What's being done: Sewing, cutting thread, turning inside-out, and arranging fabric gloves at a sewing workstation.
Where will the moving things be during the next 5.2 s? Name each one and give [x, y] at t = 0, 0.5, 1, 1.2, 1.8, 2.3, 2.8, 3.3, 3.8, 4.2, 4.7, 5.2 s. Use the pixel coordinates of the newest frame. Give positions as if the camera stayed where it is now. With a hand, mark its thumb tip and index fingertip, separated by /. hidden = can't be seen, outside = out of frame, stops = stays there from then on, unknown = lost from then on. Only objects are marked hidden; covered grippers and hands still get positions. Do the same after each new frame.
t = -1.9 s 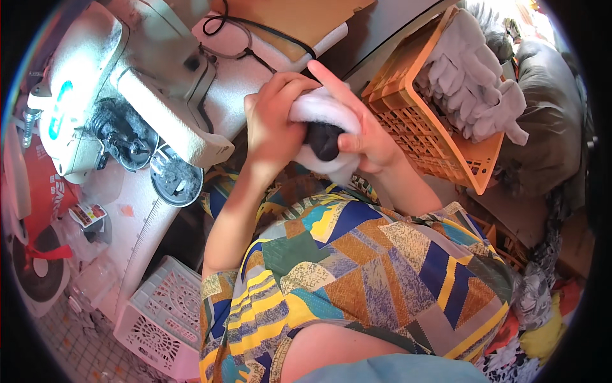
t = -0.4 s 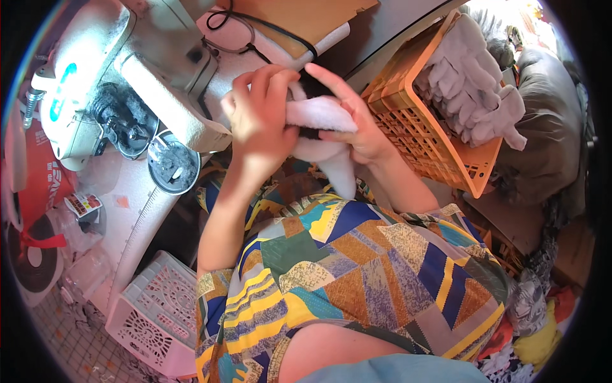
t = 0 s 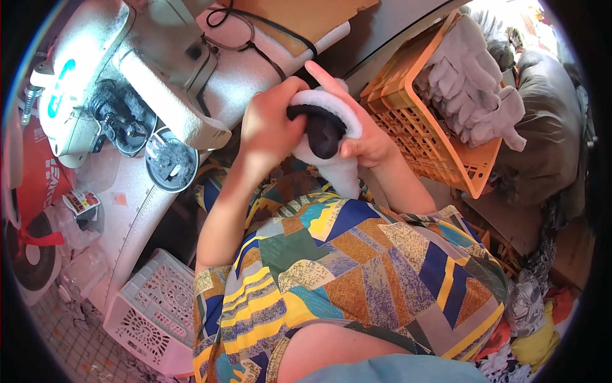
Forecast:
white fleece glove with black lining: [326, 129] [326, 122] [332, 101] [345, 104] [339, 133] [343, 108] [342, 80] [368, 88] [339, 119] [337, 136] [331, 141] [338, 138]
left hand: [301, 114]/[303, 96] [297, 121]/[294, 111] [321, 133]/[325, 117] [338, 145]/[342, 131] [330, 109]/[327, 104] [330, 143]/[335, 134] [352, 151]/[347, 131] [359, 118]/[358, 108] [315, 118]/[322, 102] [320, 141]/[333, 95] [313, 151]/[327, 100] [322, 141]/[329, 106]
right hand: [348, 154]/[309, 72] [321, 140]/[318, 59] [323, 114]/[331, 86] [334, 93]/[355, 65] [364, 138]/[324, 63] [333, 94]/[335, 63] [389, 78]/[388, 74] [381, 73]/[392, 63] [371, 133]/[343, 76] [377, 82]/[342, 64] [382, 102]/[332, 67] [391, 127]/[346, 68]

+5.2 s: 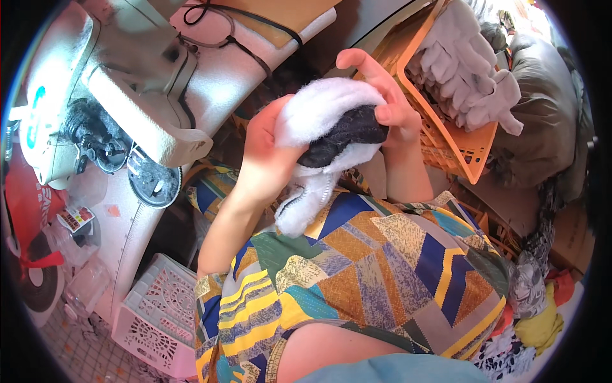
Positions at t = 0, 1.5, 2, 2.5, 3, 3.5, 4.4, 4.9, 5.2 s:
white fleece glove with black lining: [327, 134] [318, 114] [352, 124] [471, 28] hidden hidden hidden hidden hidden
left hand: [311, 137]/[316, 100] [325, 111]/[311, 110] [315, 136]/[331, 132] [323, 135]/[323, 150] [264, 188]/[256, 195] [164, 342]/[165, 343] unknown
right hand: [384, 120]/[333, 59] [322, 94]/[328, 69] [367, 107]/[387, 85] [485, 25]/[502, 18] [425, 29]/[430, 18] outside unknown

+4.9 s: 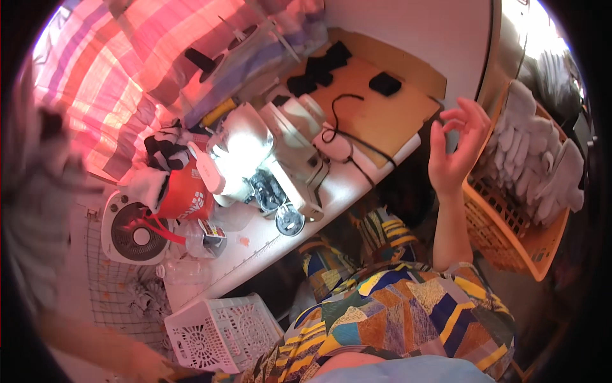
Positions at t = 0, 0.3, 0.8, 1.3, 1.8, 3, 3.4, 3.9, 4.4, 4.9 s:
bundle of white gloves: [40, 191] outside [344, 63] [359, 59] [352, 62] [367, 74] [369, 69] [362, 67] [352, 63] [337, 63]
black tie string: hidden hidden [341, 66] [357, 58] [351, 50] [373, 72] [377, 88] [418, 92] stops
left hand: [124, 244]/[118, 212] outside [279, 23]/[288, 15] [312, 56]/[310, 54] [332, 58]/[332, 50] [348, 74]/[355, 64] [326, 70]/[330, 63] [301, 56]/[305, 49] [267, 51]/[272, 44] [262, 246]/[272, 217]
right hand: [438, 123]/[460, 98] [466, 108]/[499, 32] [403, 123]/[412, 101] [364, 70]/[371, 58] [347, 47]/[356, 53] [380, 82]/[388, 86] [372, 109]/[379, 112] [353, 97]/[368, 70] [372, 89]/[382, 72] [352, 72]/[363, 62]

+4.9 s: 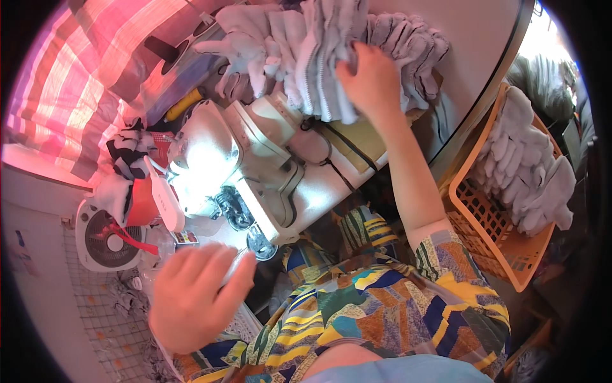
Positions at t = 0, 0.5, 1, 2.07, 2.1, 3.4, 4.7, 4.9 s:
bundle of white gloves: [323, 57] [353, 154] stops
white fleece glove with black lining: hidden [421, 39] [417, 53] [362, 230] [362, 231] [318, 292] [281, 292] [282, 291]
left hand: [238, 281]/[245, 256] [272, 318]/[267, 305] [280, 330]/[289, 321] [337, 238]/[344, 220] [337, 238]/[344, 221] [288, 288]/[287, 278] [270, 297]/[266, 289] [270, 298]/[268, 290]
right hand: [341, 64]/[354, 53] [404, 24]/[414, 15] [419, 34]/[435, 28] [371, 240]/[375, 219] [370, 240]/[373, 221] [354, 171]/[356, 165] [292, 305]/[300, 293] [292, 302]/[304, 293]

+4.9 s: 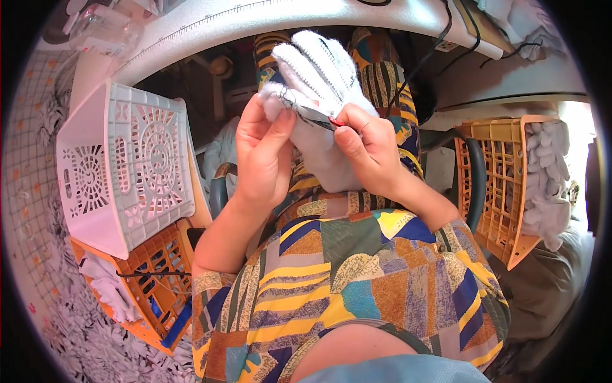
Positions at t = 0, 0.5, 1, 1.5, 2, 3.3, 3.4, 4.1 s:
white fleece glove with black lining: [320, 103] [331, 102] [338, 97] [327, 114] [350, 115] [340, 75] [359, 68] [371, 76]
small thread snips: [323, 120] [319, 116] [336, 109] hidden hidden hidden hidden hidden
left hand: [282, 111]/[286, 92] [298, 121]/[298, 102] [310, 122]/[309, 106] [250, 86]/[277, 70] [340, 130]/[301, 79] [353, 107]/[364, 89] [368, 112]/[373, 98] [352, 124]/[362, 97]
right hand: [328, 135]/[338, 135] [327, 130]/[338, 130] [342, 119]/[346, 122] [392, 125]/[422, 79] [364, 117]/[360, 84] [362, 65]/[364, 53] [383, 52]/[389, 45] [383, 53]/[390, 33]

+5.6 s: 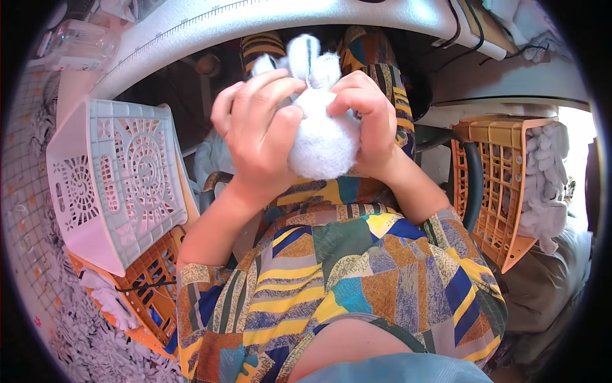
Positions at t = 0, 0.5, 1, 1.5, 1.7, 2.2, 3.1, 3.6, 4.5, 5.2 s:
white fleece glove with black lining: [320, 120] [329, 110] [298, 122] [326, 104] [315, 103] [310, 110] [316, 110] [310, 133] [305, 127] [305, 128]
left hand: [318, 125]/[295, 113] [330, 148]/[323, 139] [287, 110]/[286, 98] [320, 136]/[318, 118] [308, 124]/[305, 100] [290, 106]/[289, 84] [296, 108]/[287, 93] [290, 113]/[291, 102] [284, 116]/[282, 101] [289, 119]/[284, 105]
right hand: [315, 124]/[333, 101] [319, 65]/[326, 29] [322, 155]/[267, 72] [324, 78]/[330, 60] [316, 103]/[304, 83] [300, 110]/[300, 60] [321, 104]/[316, 68] [333, 148]/[291, 72] [319, 148]/[284, 76] [309, 147]/[288, 74]

